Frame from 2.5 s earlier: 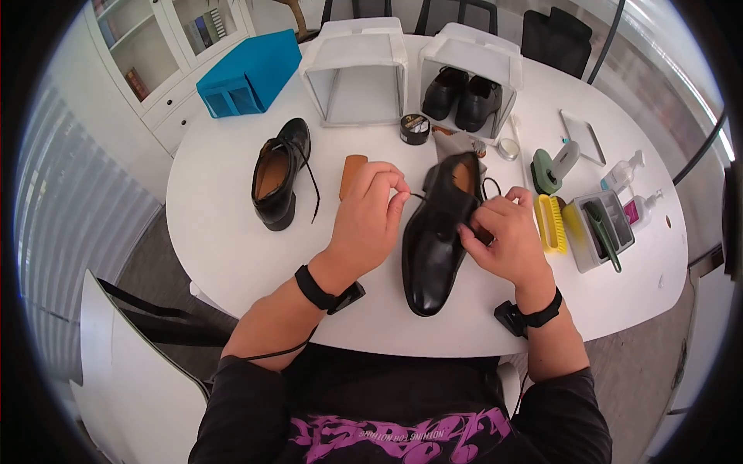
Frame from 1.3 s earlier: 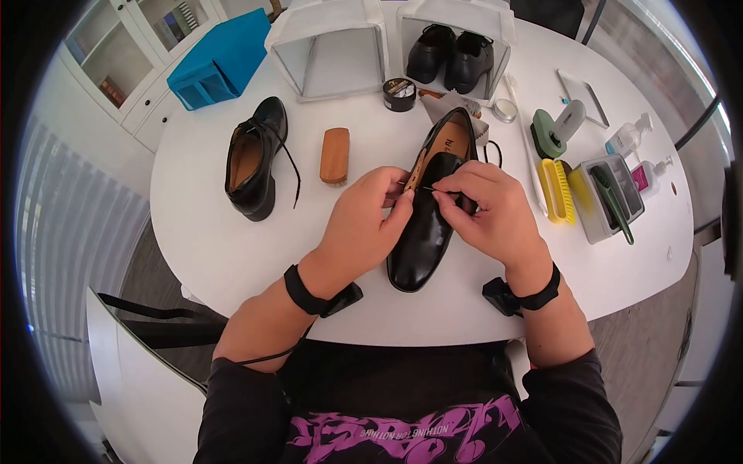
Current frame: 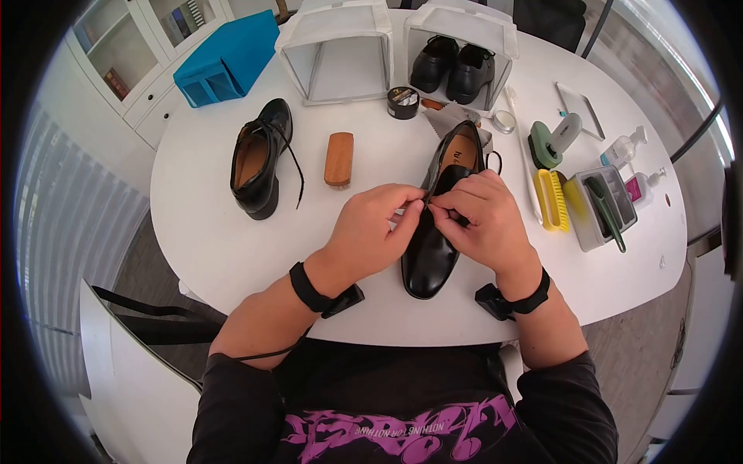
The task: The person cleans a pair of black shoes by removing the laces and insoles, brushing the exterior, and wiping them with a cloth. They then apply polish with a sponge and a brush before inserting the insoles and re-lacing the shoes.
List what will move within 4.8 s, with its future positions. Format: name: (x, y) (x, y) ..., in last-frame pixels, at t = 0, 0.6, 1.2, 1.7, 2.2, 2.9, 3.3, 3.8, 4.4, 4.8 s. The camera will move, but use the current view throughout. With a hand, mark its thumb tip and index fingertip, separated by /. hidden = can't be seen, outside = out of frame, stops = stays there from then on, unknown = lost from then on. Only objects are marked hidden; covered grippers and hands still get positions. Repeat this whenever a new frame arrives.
black shoelace: (427, 202) (380, 183) (461, 211) (491, 202) (476, 211) (475, 210) (477, 208) (474, 213) (463, 209) (454, 210)
left hand: (420, 209)/(422, 195) (208, 142)/(220, 132) (407, 193)/(411, 176) (408, 206)/(409, 190) (380, 191)/(377, 125) (403, 206)/(410, 181) (407, 188)/(405, 184) (389, 170)/(385, 167) (374, 163)/(370, 154) (275, 112)/(284, 114)
right hand: (439, 212)/(445, 208) (467, 185)/(485, 145) (485, 207)/(487, 203) (614, 158)/(595, 178) (534, 145)/(515, 150) (523, 147)/(518, 152) (555, 146)/(537, 150) (588, 148)/(565, 160) (604, 143)/(584, 164) (620, 145)/(606, 145)

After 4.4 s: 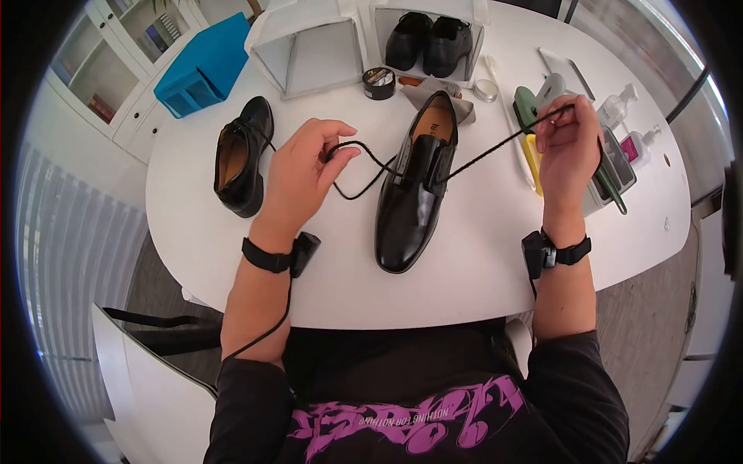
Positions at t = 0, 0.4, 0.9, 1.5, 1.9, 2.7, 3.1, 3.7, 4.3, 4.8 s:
black shoelace: (441, 181) (432, 182) (415, 184) (414, 187) (436, 195) (438, 200) (414, 173) (404, 165) stops
left hand: (347, 146)/(341, 137) (246, 111)/(257, 111) (333, 155)/(346, 109) (352, 163)/(347, 146) (410, 203)/(403, 161) (406, 184)/(398, 163) (389, 172)/(391, 166) (386, 171)/(388, 165) (386, 171)/(387, 165) (391, 173)/(390, 160)
right hand: (587, 97)/(568, 121) (606, 99)/(591, 101) (468, 201)/(476, 202) (505, 132)/(485, 146) (463, 151)/(448, 159) (431, 161)/(431, 149) (416, 170)/(416, 160) (420, 168)/(419, 158) (416, 171)/(416, 162) (412, 173)/(411, 161)

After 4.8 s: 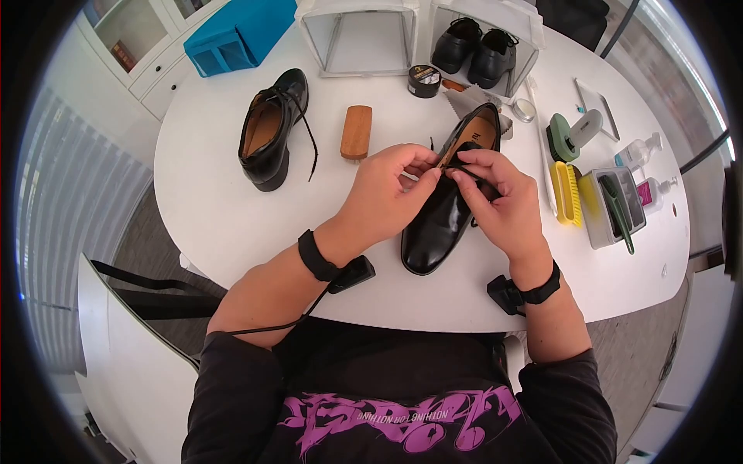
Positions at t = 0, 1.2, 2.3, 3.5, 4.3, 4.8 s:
black shoelace: (447, 171) (418, 152) (422, 163) (429, 188) (423, 183) (408, 156)
left hand: (436, 173)/(436, 161) (303, 93)/(310, 94) (424, 189)/(412, 186) (413, 176)/(405, 184) (375, 158)/(376, 167) (448, 213)/(450, 201)
right hand: (457, 178)/(459, 166) (466, 183)/(473, 146) (465, 195)/(471, 150) (443, 225)/(451, 178) (451, 214)/(464, 209) (443, 222)/(463, 217)

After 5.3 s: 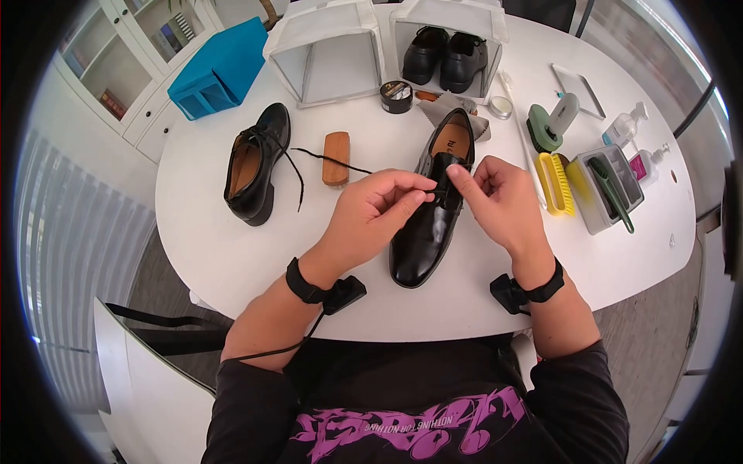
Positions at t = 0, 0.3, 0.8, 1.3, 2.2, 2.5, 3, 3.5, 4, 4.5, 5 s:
black leather shoe: (431, 200) (432, 201) (419, 204) (412, 205) stops
black shoelace: (427, 191) (440, 195) (438, 192) (437, 200) (437, 199) (442, 193) (448, 193) (447, 192) (443, 194) (440, 190) (438, 198)
left hand: (419, 196)/(431, 186) (426, 198)/(433, 183) (428, 195)/(433, 188) (425, 202)/(428, 194) (419, 205)/(426, 191) (417, 207)/(415, 170) (402, 206)/(395, 157) (372, 201)/(383, 187) (364, 187)/(366, 178) (330, 167)/(328, 170) (374, 178)/(365, 160)
right hand: (453, 171)/(480, 197) (458, 177)/(474, 198) (458, 177)/(454, 193) (451, 182)/(449, 200) (455, 196)/(452, 199) (501, 153)/(494, 157) (556, 136)/(548, 142) (582, 134)/(574, 142) (580, 128)/(570, 128) (593, 126)/(585, 124) (506, 139)/(498, 130)

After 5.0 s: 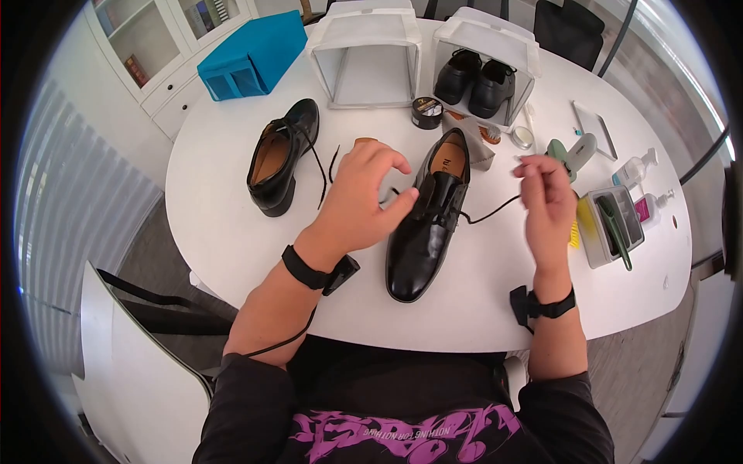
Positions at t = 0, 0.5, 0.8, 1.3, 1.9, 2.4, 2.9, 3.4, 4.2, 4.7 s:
black shoelace: (461, 215) (452, 211) (439, 199) (438, 201) (425, 192) (410, 184) (409, 189) (413, 206) (416, 196) (408, 192)
left hand: (405, 187)/(400, 169) (434, 209)/(416, 198) (421, 204)/(418, 199) (426, 204)/(424, 201) (391, 168)/(389, 169) (316, 132)/(315, 136) (329, 128)/(325, 126) (418, 216)/(416, 206) (381, 185)/(375, 184) (288, 118)/(297, 108)
right hand: (531, 169)/(525, 159) (456, 204)/(454, 193) (449, 203)/(452, 196) (449, 206)/(451, 199) (452, 218)/(460, 187) (458, 224)/(463, 195) (461, 223)/(472, 199) (460, 223)/(470, 196) (481, 207)/(483, 199) (504, 190)/(482, 198)

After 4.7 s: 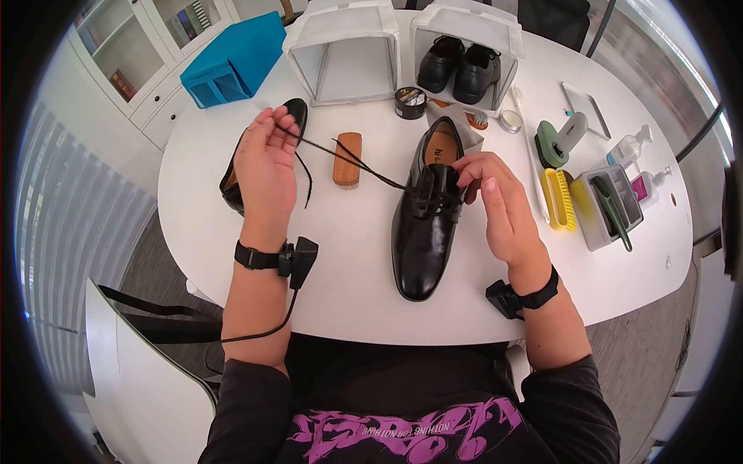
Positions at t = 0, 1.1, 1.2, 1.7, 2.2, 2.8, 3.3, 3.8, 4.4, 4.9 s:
black shoelace: (392, 184) (438, 198) (442, 199) (444, 188) (449, 189) (449, 190) (458, 187) (454, 189) (424, 197) (427, 193)
left hand: (266, 119)/(275, 108) (417, 185)/(431, 171) (424, 191)/(440, 175) (438, 190)/(452, 166) (441, 192)/(451, 169) (434, 195)/(441, 165) (431, 205)/(432, 155) (416, 201)/(426, 167) (408, 200)/(413, 191) (411, 200)/(414, 190)
right hand: (488, 175)/(467, 185) (457, 192)/(458, 184) (456, 192)/(458, 181) (463, 185)/(468, 172) (458, 186)/(457, 183) (467, 189)/(465, 189) (552, 142)/(546, 152) (578, 144)/(574, 142) (439, 187)/(439, 180) (436, 192)/(435, 185)

